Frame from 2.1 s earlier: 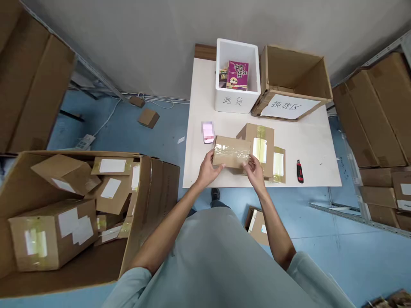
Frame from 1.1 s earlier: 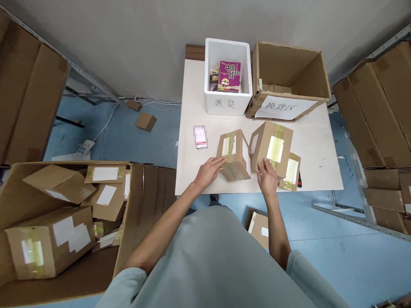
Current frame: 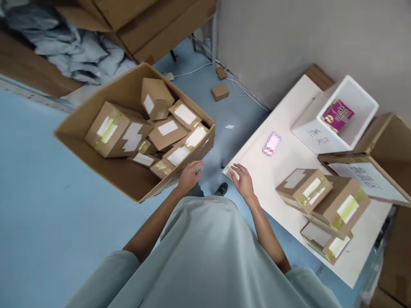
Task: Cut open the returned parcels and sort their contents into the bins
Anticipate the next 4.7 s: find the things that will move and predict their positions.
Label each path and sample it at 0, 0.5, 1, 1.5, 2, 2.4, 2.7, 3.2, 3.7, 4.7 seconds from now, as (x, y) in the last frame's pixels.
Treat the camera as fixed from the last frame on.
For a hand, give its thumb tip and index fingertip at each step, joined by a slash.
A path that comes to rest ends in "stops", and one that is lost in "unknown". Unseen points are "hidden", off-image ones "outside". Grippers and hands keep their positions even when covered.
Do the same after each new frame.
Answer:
oblong taped cardboard parcel: (304, 190) (304, 190) (304, 190) (304, 190) (304, 190) (304, 190) (304, 190) (304, 190) (310, 187) (323, 182)
large yellow-taped cardboard parcel: (342, 205) (342, 205) (342, 205) (342, 205) (342, 205) (342, 205) (342, 205) (342, 205) (346, 205) (359, 200)
small yellow-taped cardboard parcel: (328, 240) (328, 240) (328, 240) (328, 240) (328, 240) (328, 240) (328, 240) (328, 240) (336, 230) (368, 215)
left hand: (202, 169)/(205, 165) (150, 161)/(154, 156) (159, 148)/(163, 144) (171, 149)/(176, 146) (197, 169)/(203, 168) (220, 183)/(223, 180) (250, 206)/(248, 201) (284, 196)/(281, 179) (310, 199)/(300, 178) (322, 195)/(308, 177)
right hand: (232, 172)/(229, 168) (175, 151)/(173, 149) (182, 145)/(180, 144) (189, 146)/(187, 143) (223, 193)/(224, 188) (247, 215)/(247, 209) (271, 244)/(269, 237) (319, 249)/(321, 253) (331, 235)/(330, 237) (363, 223)/(359, 219)

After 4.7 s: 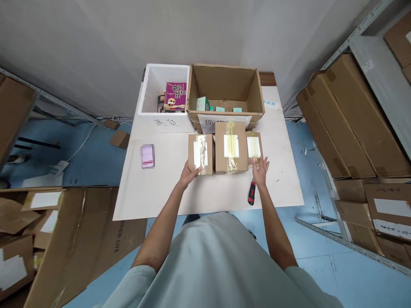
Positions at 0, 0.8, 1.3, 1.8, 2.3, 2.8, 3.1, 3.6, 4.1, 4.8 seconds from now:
oblong taped cardboard parcel: (201, 154) (186, 180) (171, 199) (177, 189) (177, 179) (179, 192) (178, 194) (183, 189) (181, 191) (180, 194)
left hand: (204, 167)/(194, 159) (182, 194)/(185, 192) (148, 209)/(154, 196) (160, 200)/(162, 191) (170, 201)/(167, 196) (162, 212)/(163, 205) (159, 207)/(160, 200) (168, 218)/(164, 200) (164, 210)/(165, 201) (168, 213)/(166, 201)
right hand: (253, 159)/(259, 155) (183, 178)/(191, 169) (187, 200)/(194, 194) (190, 196)/(198, 188) (196, 192)/(200, 184) (203, 199)/(205, 190) (198, 195)/(200, 186) (202, 206)/(206, 192) (201, 203)/(204, 191) (195, 210)/(199, 194)

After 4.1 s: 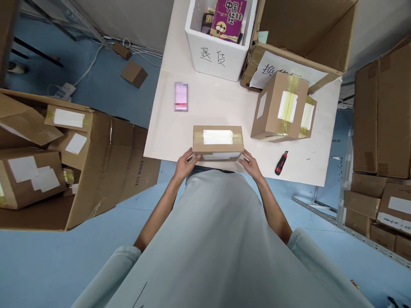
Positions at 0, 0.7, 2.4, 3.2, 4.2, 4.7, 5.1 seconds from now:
oblong taped cardboard parcel: (218, 142) (215, 145) (237, 149) (210, 146) (221, 140) (215, 142) (215, 146)
left hand: (202, 155)/(200, 148) (204, 159)/(198, 149) (237, 161)/(237, 151) (190, 141)/(187, 144) (199, 141)/(201, 140) (189, 153)/(192, 146) (207, 130)/(204, 124)

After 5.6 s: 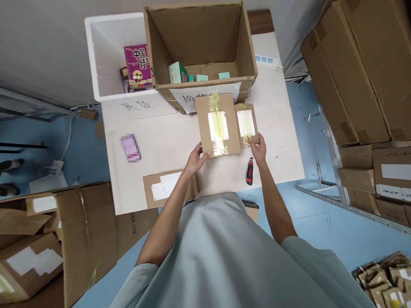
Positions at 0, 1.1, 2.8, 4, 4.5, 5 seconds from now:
oblong taped cardboard parcel: (168, 187) (169, 189) (164, 177) (163, 188) stops
small yellow-taped cardboard parcel: (247, 124) (235, 126) stops
red and black utility knife: (250, 171) (250, 170) (183, 190) (140, 199) (138, 199) (138, 195)
left hand: (213, 151)/(206, 140) (171, 173)/(172, 163) (130, 188)/(139, 184) (138, 199)/(141, 189) stops
right hand: (249, 137)/(256, 131) (245, 169)/(257, 162) (185, 182)/(192, 179) (139, 197)/(152, 190) (137, 198)/(150, 190) (140, 194)/(147, 190)

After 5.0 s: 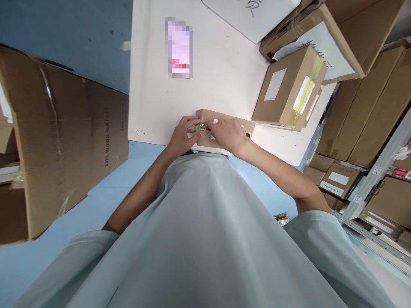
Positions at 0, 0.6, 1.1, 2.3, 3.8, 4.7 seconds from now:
oblong taped cardboard parcel: (223, 132) (225, 133) (226, 132) (226, 132) (235, 131) (238, 130)
red and black utility knife: (222, 130) (255, 142) (259, 142) (262, 139) (264, 138) (227, 141)
left hand: (203, 133)/(205, 122) (204, 134)/(206, 124) (206, 133)/(204, 123) (210, 128)/(206, 122) (212, 122)/(207, 121) (223, 122)/(221, 117)
right hand: (217, 129)/(210, 126) (249, 140)/(244, 140) (255, 140)/(248, 138) (257, 139)/(252, 138) (262, 135)/(255, 132) (224, 143)/(224, 133)

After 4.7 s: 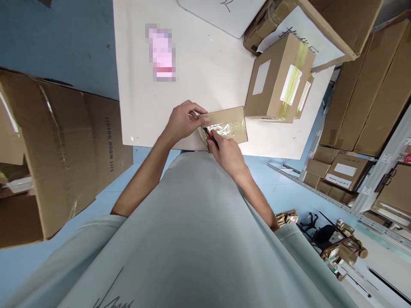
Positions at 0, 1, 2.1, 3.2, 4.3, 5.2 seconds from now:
red and black utility knife: (213, 139) (211, 151) (245, 127) (251, 147) hidden (210, 128)
left hand: (207, 120)/(205, 115) (206, 120)/(204, 115) (241, 129)/(243, 124) (239, 130)/(242, 123) (203, 128)/(192, 114) (204, 133)/(197, 115)
right hand: (209, 140)/(210, 131) (216, 158)/(209, 151) (248, 132)/(245, 122) (251, 148)/(247, 141) unknown

